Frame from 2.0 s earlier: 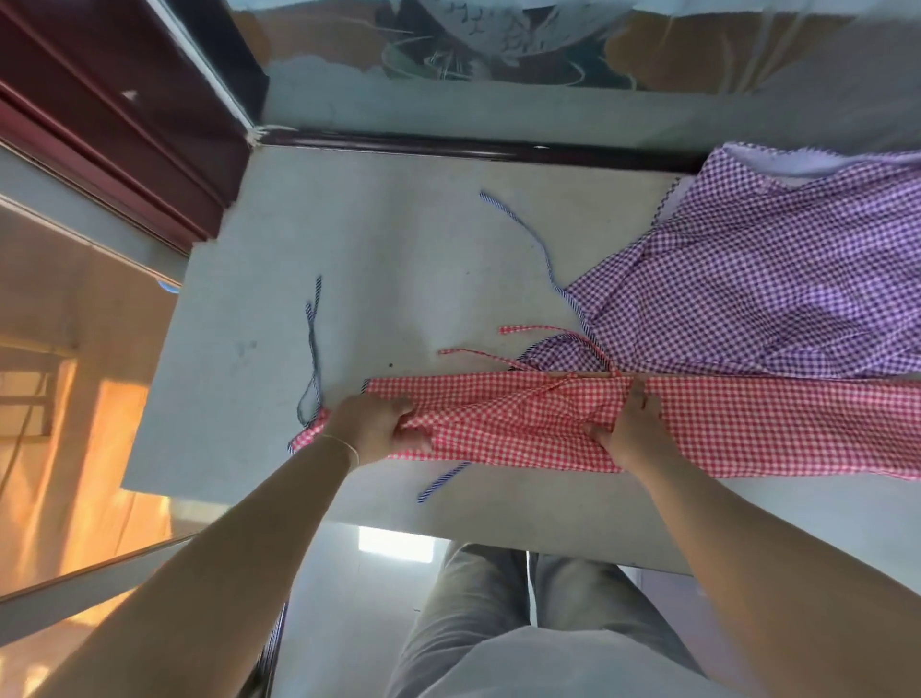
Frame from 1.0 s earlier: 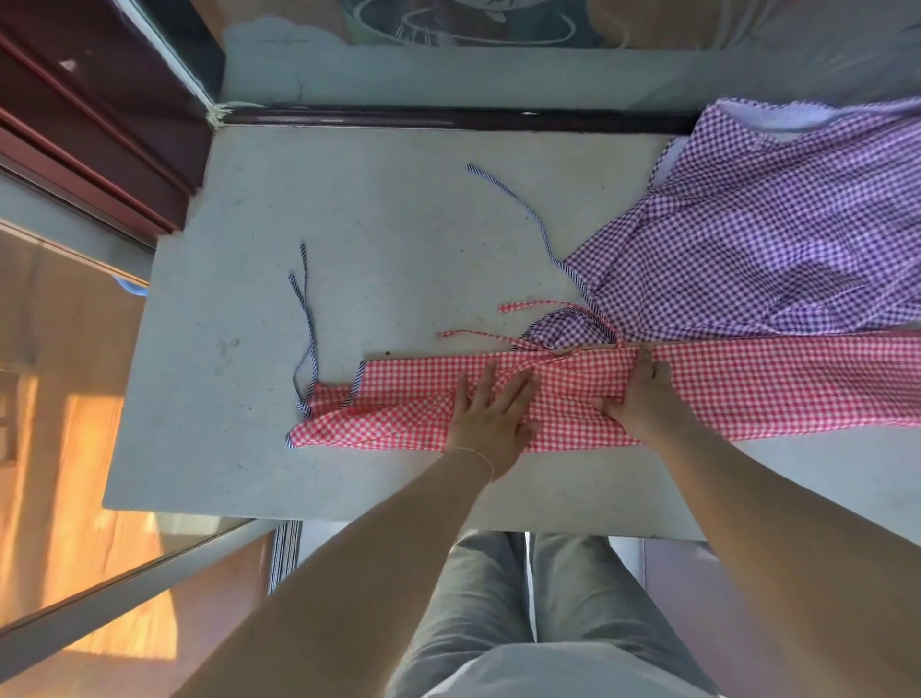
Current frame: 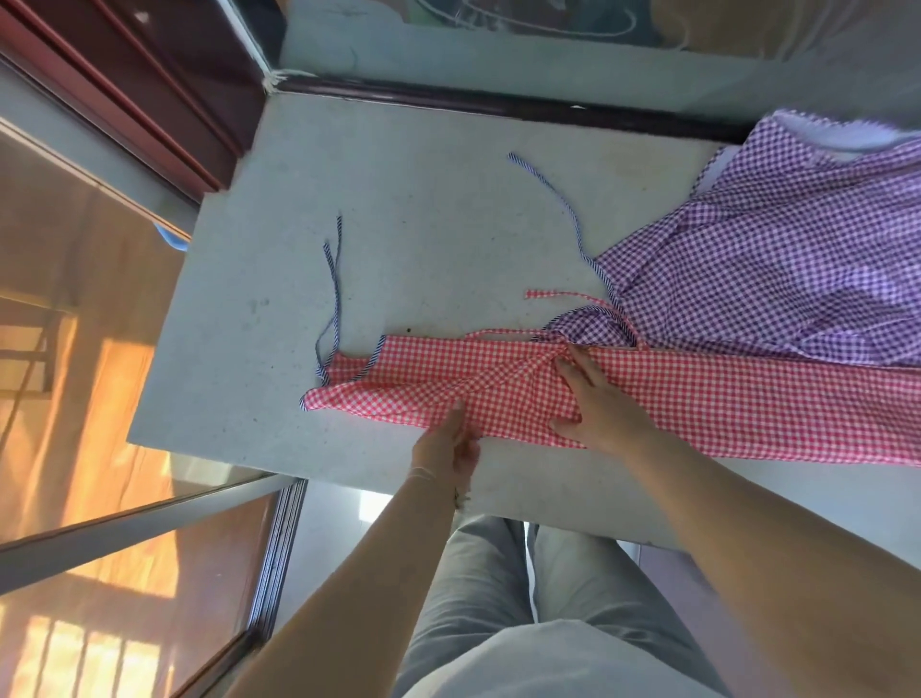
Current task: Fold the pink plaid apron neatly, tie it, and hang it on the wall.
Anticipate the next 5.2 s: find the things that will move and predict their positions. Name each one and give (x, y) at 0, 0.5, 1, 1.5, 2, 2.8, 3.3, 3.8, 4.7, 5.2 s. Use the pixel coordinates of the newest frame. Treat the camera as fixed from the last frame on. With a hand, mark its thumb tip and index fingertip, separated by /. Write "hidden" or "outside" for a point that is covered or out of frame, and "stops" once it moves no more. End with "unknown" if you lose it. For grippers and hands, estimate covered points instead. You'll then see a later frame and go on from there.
pink plaid apron: (640, 399) (690, 402) (795, 410) (813, 414) (805, 413) (798, 411) (807, 411) (820, 405) (827, 413) (773, 394)
left hand: (465, 404)/(468, 410) (546, 391)/(541, 380) (597, 425)/(582, 375) (614, 428)/(581, 379) (614, 449)/(573, 395) (648, 419)/(632, 375) (651, 416)/(632, 370) (659, 401)/(638, 354) (595, 381)/(560, 356) (595, 388)/(578, 383)
right hand: (544, 427)/(556, 356) (544, 422)/(556, 354) (741, 353)/(689, 370) (713, 412)/(703, 417) (674, 409)/(676, 429) (684, 379)/(685, 388) (715, 328)/(707, 325) (744, 325)/(769, 290) (595, 475)/(621, 415) (584, 504)/(608, 436)

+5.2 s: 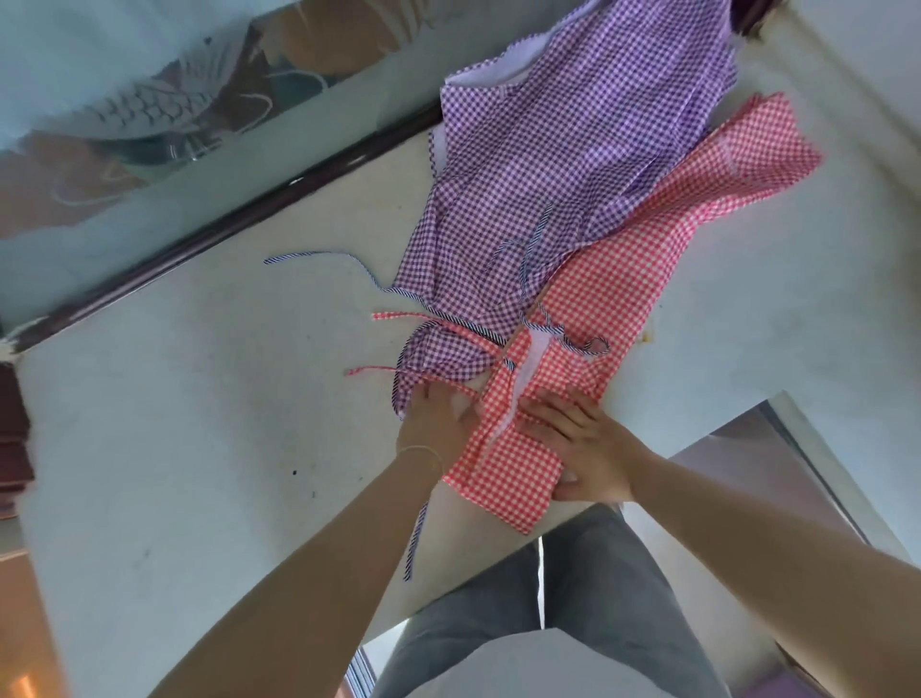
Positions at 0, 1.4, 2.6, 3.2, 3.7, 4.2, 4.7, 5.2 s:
pink plaid apron: (604, 298) (645, 275) (652, 255) (663, 242) (666, 242) (663, 242) (658, 242) (664, 231)
left hand: (476, 399)/(464, 402) (496, 406)/(508, 375) (512, 366)/(506, 341) (524, 295)/(516, 314) (528, 285)/(521, 315) (626, 338)/(631, 302) (631, 357)/(631, 310) (674, 322)/(655, 282)
right hand: (542, 500)/(522, 423) (572, 402)/(568, 405) (601, 355)/(605, 374) (615, 318)/(616, 324) (639, 326)/(642, 319) (641, 326)/(637, 320) (656, 272)/(650, 275) (699, 228)/(703, 230)

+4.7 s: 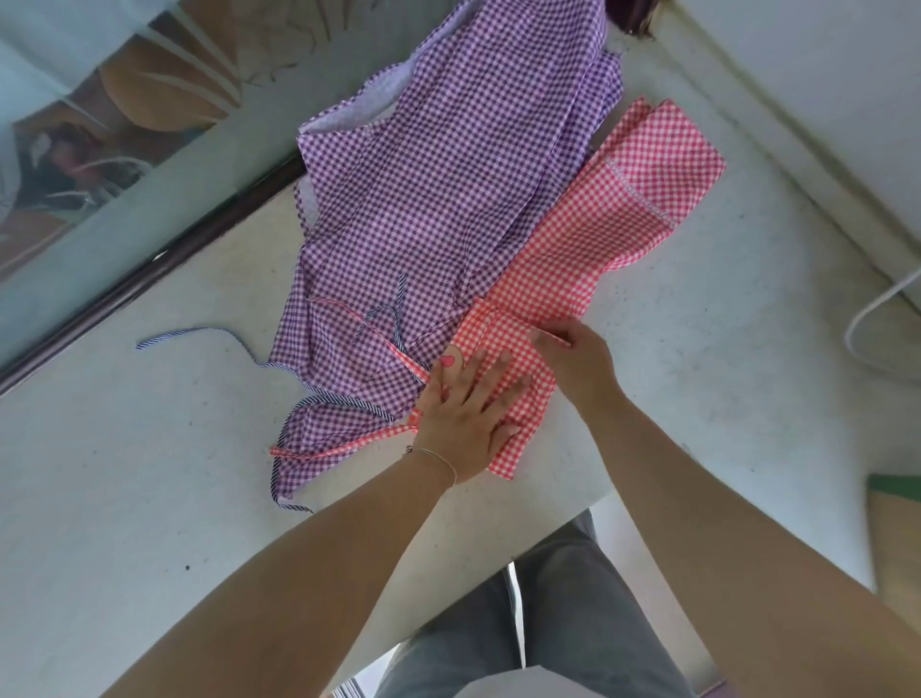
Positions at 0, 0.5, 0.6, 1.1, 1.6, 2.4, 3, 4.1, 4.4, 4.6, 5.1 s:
pink plaid apron: (535, 295) (545, 280) (545, 282) (555, 302) (546, 299) (557, 309) (585, 287) (563, 314) (563, 310) (560, 318) (552, 320)
left hand: (515, 424)/(515, 369) (557, 383)/(542, 334) (559, 385)/(544, 332) (551, 422)/(552, 367) (545, 384)/(534, 342) (528, 373)/(520, 330) (510, 339)/(521, 351) (610, 383)/(596, 347) (602, 382)/(606, 337) (606, 378)/(600, 341) (595, 378)/(595, 346)
right hand: (533, 330)/(534, 328) (575, 279)/(582, 279) (598, 277)/(609, 284) (613, 221)/(610, 214) (542, 368)/(536, 352) (516, 431)/(528, 372) (604, 352)/(604, 368) (596, 391)/(599, 407) (598, 286)/(592, 283) (512, 282)/(525, 289) (483, 298)/(493, 300)

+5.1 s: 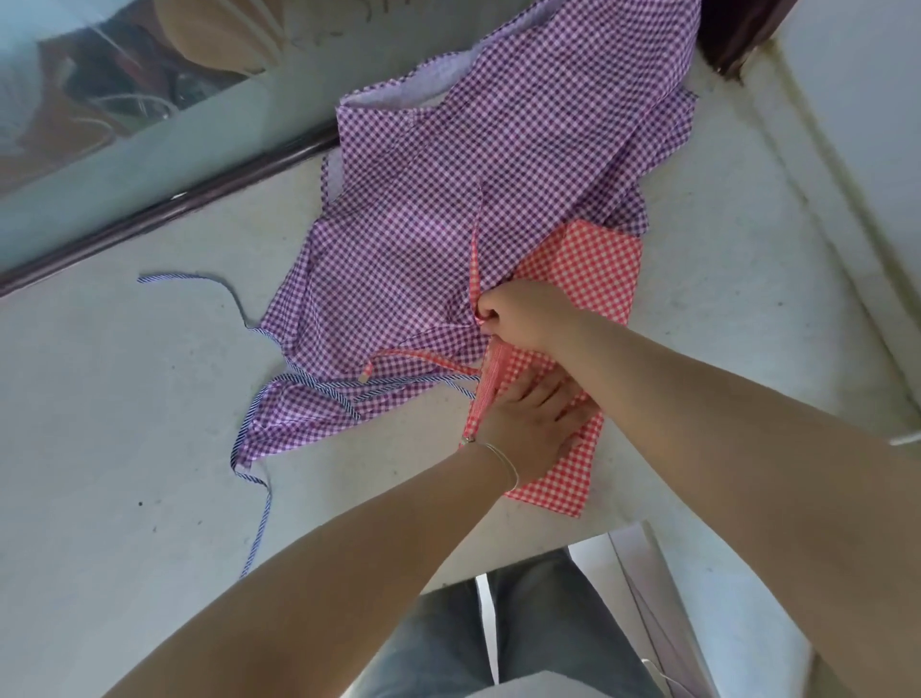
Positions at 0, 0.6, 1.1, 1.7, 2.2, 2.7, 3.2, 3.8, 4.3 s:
pink plaid apron: (547, 363) (550, 364) (555, 364) (557, 352) (552, 368) (552, 375) (538, 441) (532, 457) (530, 456)
left hand: (573, 434)/(584, 399) (575, 435)/(581, 402) (577, 440)/(569, 400) (583, 436)/(589, 375) (580, 460)/(599, 405) (578, 450)/(587, 408) (510, 462)/(510, 438) (518, 395)/(542, 380) (491, 372)/(479, 370)
right hand: (482, 322)/(493, 326) (466, 319)/(475, 325) (472, 349)/(483, 351) (631, 288)/(625, 292) (573, 262)/(600, 251) (545, 287)/(559, 290) (535, 454)/(536, 424) (548, 476)/(544, 438) (548, 456)/(541, 425)

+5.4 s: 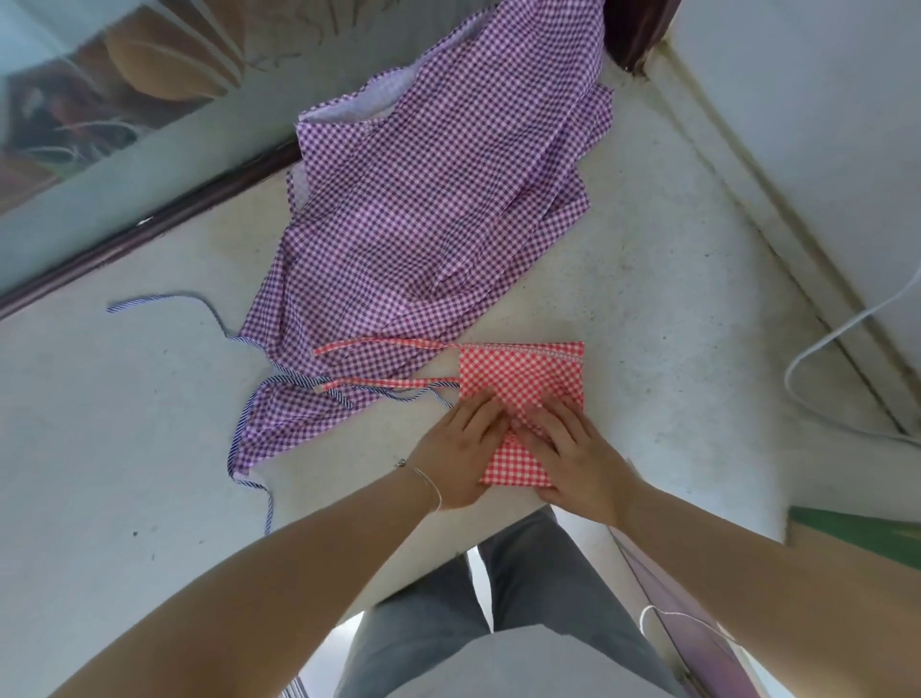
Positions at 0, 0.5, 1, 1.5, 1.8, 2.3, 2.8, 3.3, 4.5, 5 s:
pink plaid apron: (521, 403) (522, 376) (500, 379) (313, 333) (98, 365) outside outside outside outside hidden
left hand: (496, 497)/(502, 427) (491, 368)/(479, 361) (503, 389)/(501, 408) (364, 365)/(330, 329) (149, 446)/(142, 359) outside outside outside outside unknown
right hand: (525, 493)/(515, 425) (535, 381)/(538, 350) (516, 364)/(557, 341) (358, 383)/(366, 342) (142, 453)/(120, 367) outside outside unknown

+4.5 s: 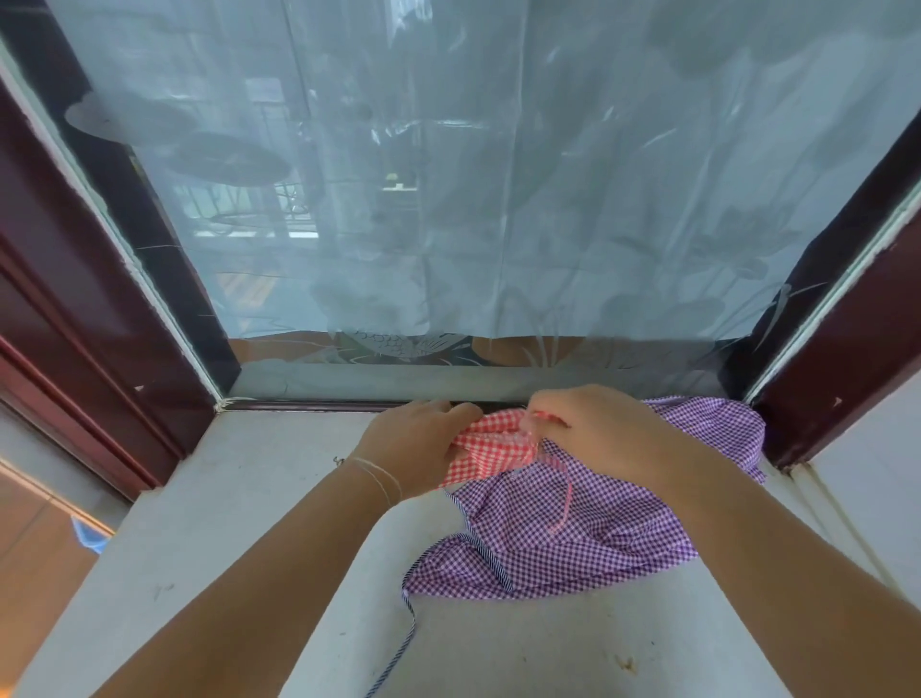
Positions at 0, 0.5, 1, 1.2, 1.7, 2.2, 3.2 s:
pink plaid apron: (489, 445) (560, 434) (513, 392) (488, 385) (528, 344) (510, 348) (504, 365)
left hand: (479, 430)/(491, 400) (508, 424)/(515, 393) (487, 402)/(485, 371) (481, 389)/(472, 362) (491, 389)/(492, 383) (490, 344)/(482, 330) (489, 365)/(493, 346)
right hand: (521, 418)/(526, 431) (500, 379)/(517, 390) (562, 307)/(570, 352) (562, 345)/(564, 405) (510, 371)/(514, 366) (499, 381)/(514, 427) (539, 394)/(530, 404)

